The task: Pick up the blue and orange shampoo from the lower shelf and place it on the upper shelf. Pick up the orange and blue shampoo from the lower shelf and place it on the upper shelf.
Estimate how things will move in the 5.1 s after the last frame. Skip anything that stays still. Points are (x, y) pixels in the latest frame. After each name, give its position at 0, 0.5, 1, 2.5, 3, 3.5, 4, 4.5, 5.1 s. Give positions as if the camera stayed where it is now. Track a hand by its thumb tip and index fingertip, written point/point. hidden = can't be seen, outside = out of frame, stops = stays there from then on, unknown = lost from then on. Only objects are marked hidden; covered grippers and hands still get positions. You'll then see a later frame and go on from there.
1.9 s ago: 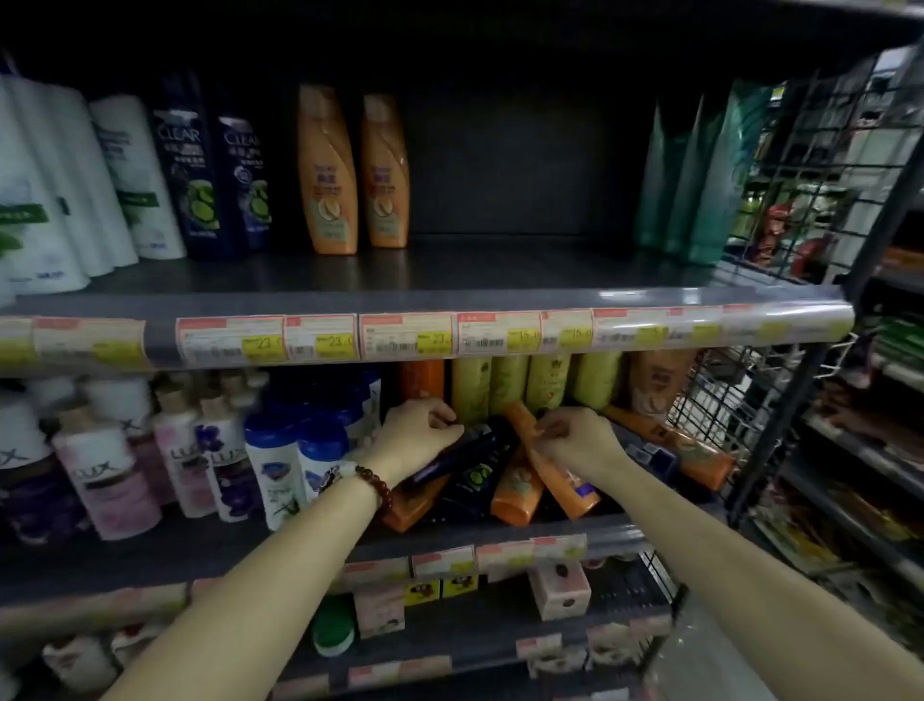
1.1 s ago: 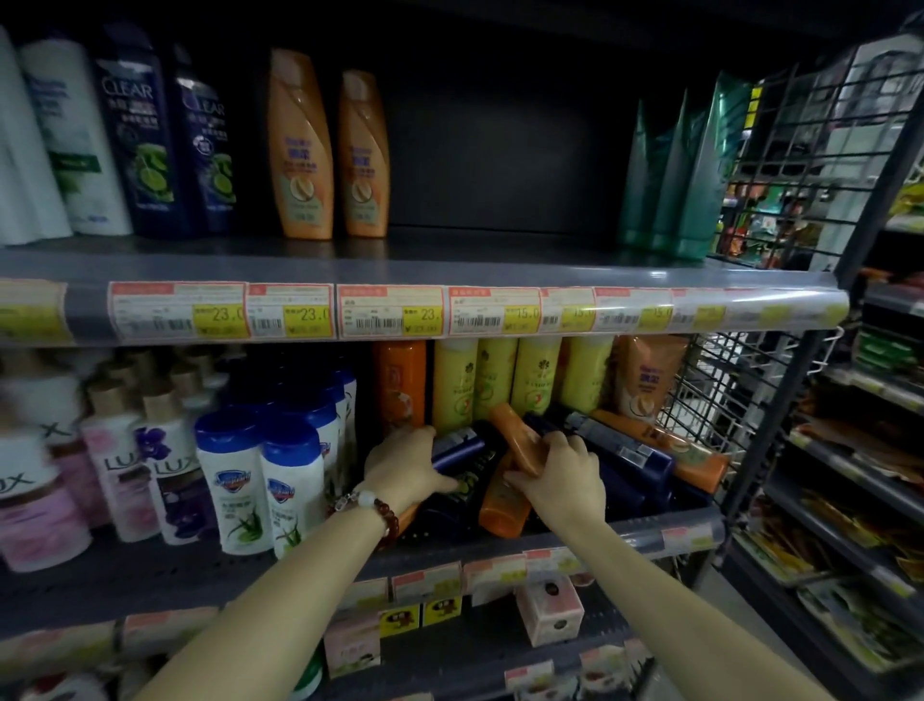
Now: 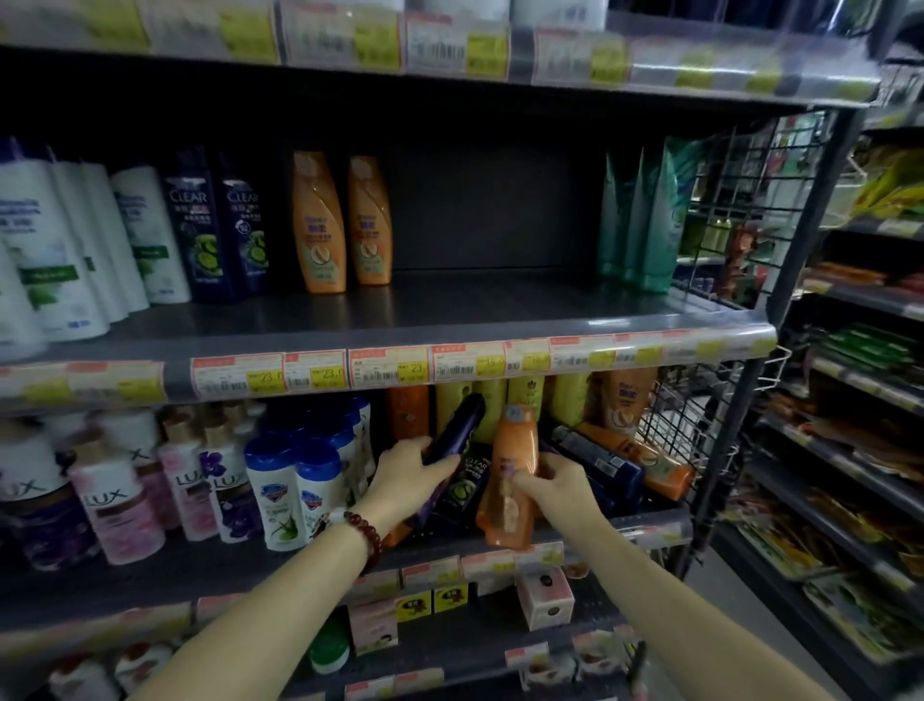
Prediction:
dark blue Clear shampoo bottle with red graphic: (445, 455) (443, 495) (386, 492) (170, 233) stops
orange Rejoice 3-in-1 shampoo bottle: (511, 477) (512, 506) (471, 492) (320, 230) (321, 241) stops
left hand: (457, 449)/(443, 438) (477, 492)/(448, 480) (401, 501)/(391, 475) (168, 233)/(161, 190) (165, 237)/(158, 202) (176, 263)/(176, 222) (213, 284)/(218, 279) (446, 442)/(445, 440) (455, 461)/(451, 461)
right hand: (511, 477)/(512, 472) (502, 504)/(503, 490) (464, 501)/(464, 463) (300, 223)/(325, 196) (303, 240)/(322, 218) (309, 259)/(322, 232) (362, 285)/(375, 262) (493, 423)/(498, 401) (558, 487)/(562, 468)

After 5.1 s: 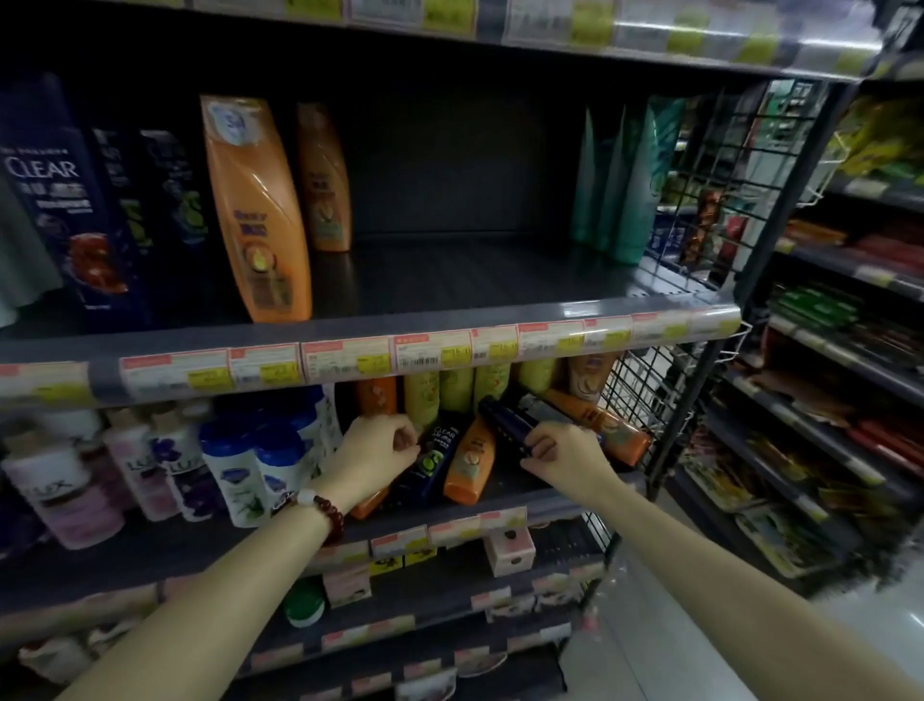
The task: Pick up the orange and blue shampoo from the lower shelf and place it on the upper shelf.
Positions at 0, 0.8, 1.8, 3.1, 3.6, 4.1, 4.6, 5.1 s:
orange Rejoice 3-in-1 shampoo bottle: (371, 500) (391, 461) (382, 464) (356, 476) (299, 450) (306, 277) (371, 204) (371, 219)
dark blue Clear shampoo bottle with blue graphic: (517, 429) (518, 437) (511, 430) (502, 464) (426, 439) (437, 349) (471, 317) (462, 314)
left hand: (422, 441)/(418, 440) (403, 465)/(392, 448) (404, 482)/(375, 465) (377, 495)/(350, 458) (319, 469)/(306, 425) (335, 308)/(313, 257) (392, 239)/(364, 197) (386, 247)/(366, 227)
right hand: (523, 462)/(527, 442) (518, 447)/(523, 426) (511, 443)/(526, 421) (494, 478)/(503, 439) (420, 457)/(427, 407) (421, 370)/(430, 327) (458, 339)/(465, 298) (449, 332)/(456, 294)

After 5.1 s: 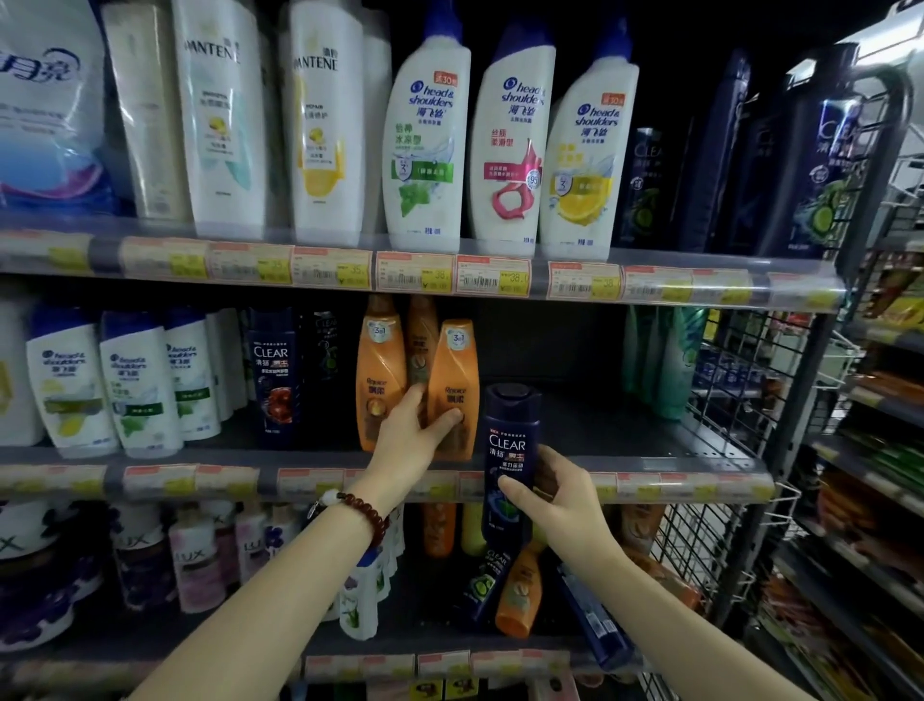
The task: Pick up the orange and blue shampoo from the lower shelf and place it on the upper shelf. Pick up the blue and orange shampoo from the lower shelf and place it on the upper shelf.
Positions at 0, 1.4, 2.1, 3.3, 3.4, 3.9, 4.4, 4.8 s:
dark blue Clear shampoo bottle with blue graphic: (510, 465) (310, 367) (322, 382) (312, 377) stops
left hand: (461, 408)/(449, 390) (238, 487)/(248, 485) (226, 492)/(230, 467) (312, 509)/(311, 493) (347, 520)/(349, 503) (478, 576)/(477, 553) (490, 582)/(489, 569) (487, 580)/(469, 571)
right hand: (499, 478)/(508, 446) (290, 380)/(316, 347) (306, 391)/(331, 370) (361, 435)/(364, 428) (386, 453)/(387, 451) (518, 553)/(520, 551) (546, 584)/(549, 582) (521, 588)/(537, 611)

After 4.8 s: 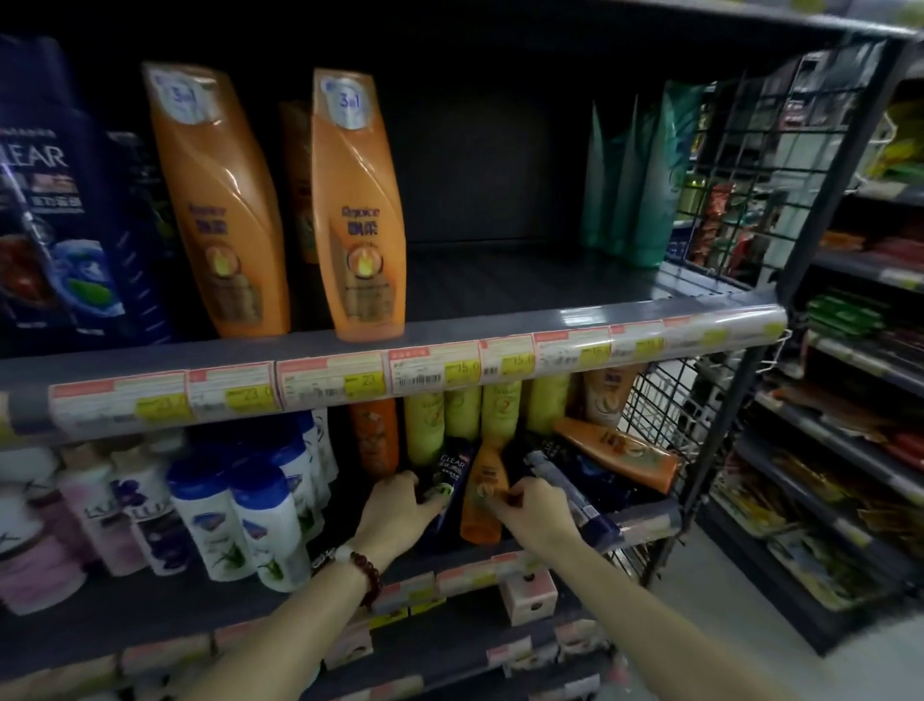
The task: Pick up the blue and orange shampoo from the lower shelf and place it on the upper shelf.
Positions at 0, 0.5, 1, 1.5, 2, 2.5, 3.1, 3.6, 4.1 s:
dark blue Clear shampoo bottle with lime graphic: (443, 486) (440, 482) (432, 487) (405, 496) (408, 514) (398, 545) (251, 539) (38, 270) (9, 202)
orange Rejoice shampoo bottle: (484, 493) (477, 491) (482, 488) (472, 480) (470, 506) (464, 533) (345, 519) (299, 297) (230, 217)
left hand: (445, 490)/(422, 483) (448, 513)/(428, 511) (437, 518)/(414, 500) (421, 508)/(403, 497) (421, 523)/(397, 511) (418, 596)/(399, 541) (288, 606)/(252, 517) (81, 336)/(36, 250) (54, 264)/outside
right hand: (487, 492)/(508, 512) (452, 496)/(497, 484) (460, 500)/(481, 492) (466, 496)/(470, 485) (468, 555)/(472, 508) (456, 592)/(455, 530) (342, 587)/(342, 512) (286, 363)/(302, 291) (202, 277)/(240, 209)

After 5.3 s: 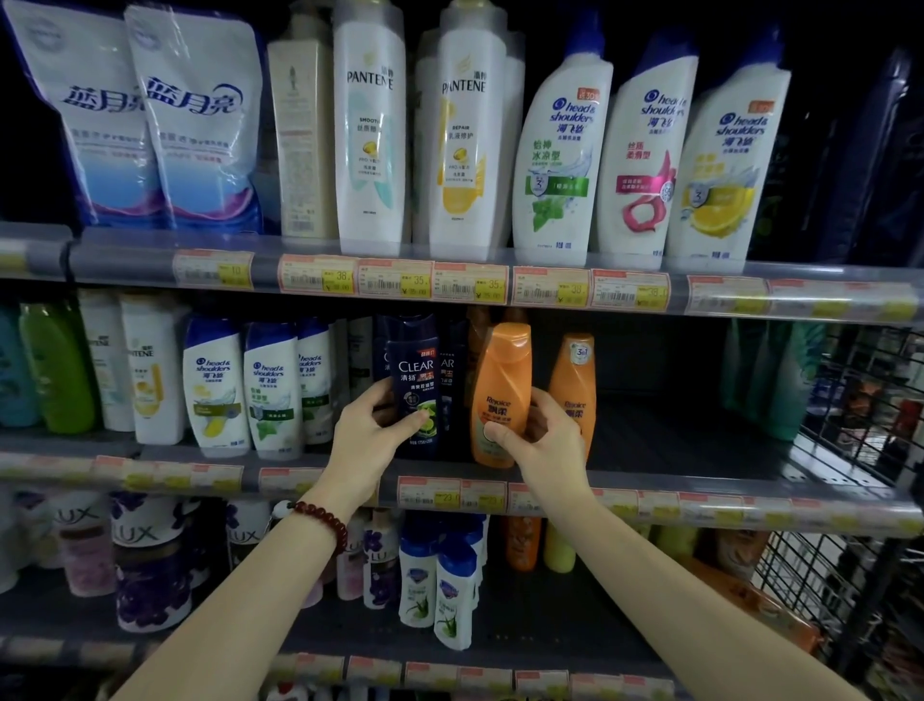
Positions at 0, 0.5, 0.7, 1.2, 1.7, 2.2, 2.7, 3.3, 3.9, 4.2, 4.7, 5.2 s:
dark blue Clear shampoo bottle with blue graphic: (691, 624) (691, 624) (691, 624) (691, 624) (691, 624) (691, 624) (691, 624) (691, 624) (685, 621) (682, 619) (692, 625) (700, 598)
orange Rejoice shampoo bottle: (758, 610) (758, 610) (758, 610) (758, 610) (758, 610) (758, 610) (758, 610) (746, 597) (738, 603) (741, 605) (739, 606) (751, 613)
left hand: (426, 415)/(415, 379) (421, 422)/(409, 390) (425, 421)/(416, 390) (425, 424)/(413, 391) (438, 454)/(430, 444) (544, 554)/(541, 537) (622, 612)/(617, 597) (682, 624)/(679, 627) (714, 619)/(681, 632) (698, 641)/(683, 640) (671, 632)/(686, 592) (695, 612)/(685, 564)
right hand: (488, 427)/(507, 392) (480, 432)/(501, 403) (479, 430)/(503, 403) (481, 422)/(502, 412) (499, 446)/(510, 423) (594, 554)/(589, 544) (699, 639)/(700, 633) (769, 602)/(763, 595) (761, 601)/(772, 602) (754, 602)/(768, 611) (752, 602)/(766, 609) (757, 617)/(768, 620)

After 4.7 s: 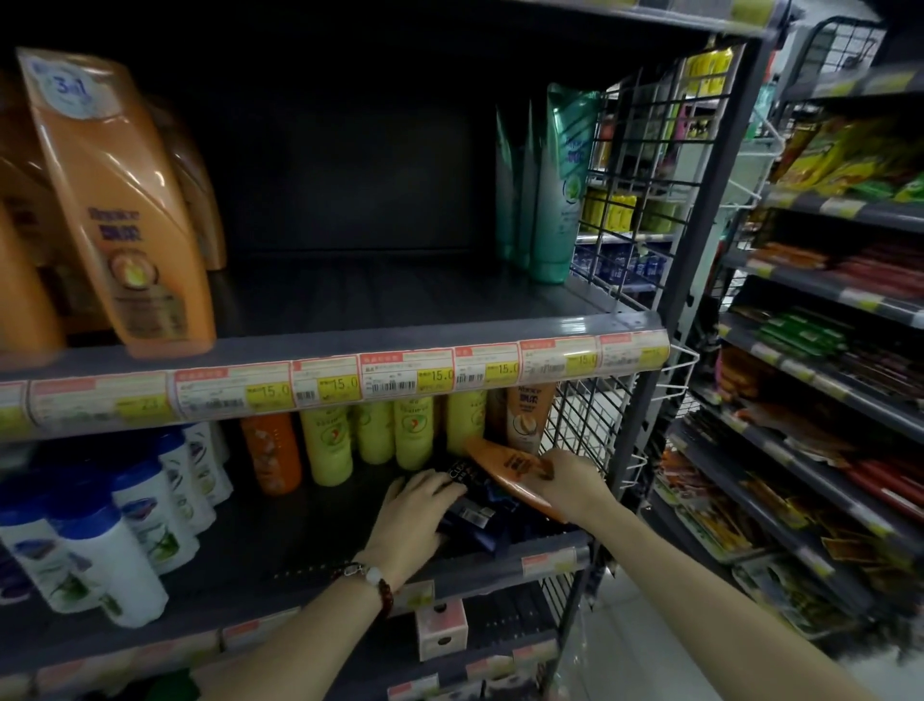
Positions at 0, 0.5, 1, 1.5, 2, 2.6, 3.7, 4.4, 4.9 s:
dark blue Clear shampoo bottle with blue graphic: (465, 512) (458, 484) (372, 486) (183, 564) outside outside outside outside outside
orange Rejoice shampoo bottle: (520, 478) (529, 484) (473, 505) (345, 558) outside outside (219, 190) (228, 217) (225, 218)
left hand: (442, 525)/(463, 477) (450, 501)/(446, 449) (389, 516)/(382, 466) (230, 573)/(217, 521) outside outside outside outside outside
right hand: (525, 473)/(540, 477) (526, 488)/(538, 488) (469, 536)/(474, 482) (339, 612)/(330, 523) outside outside (203, 231)/(255, 171) (216, 254)/(253, 229) (266, 346)/(273, 310)

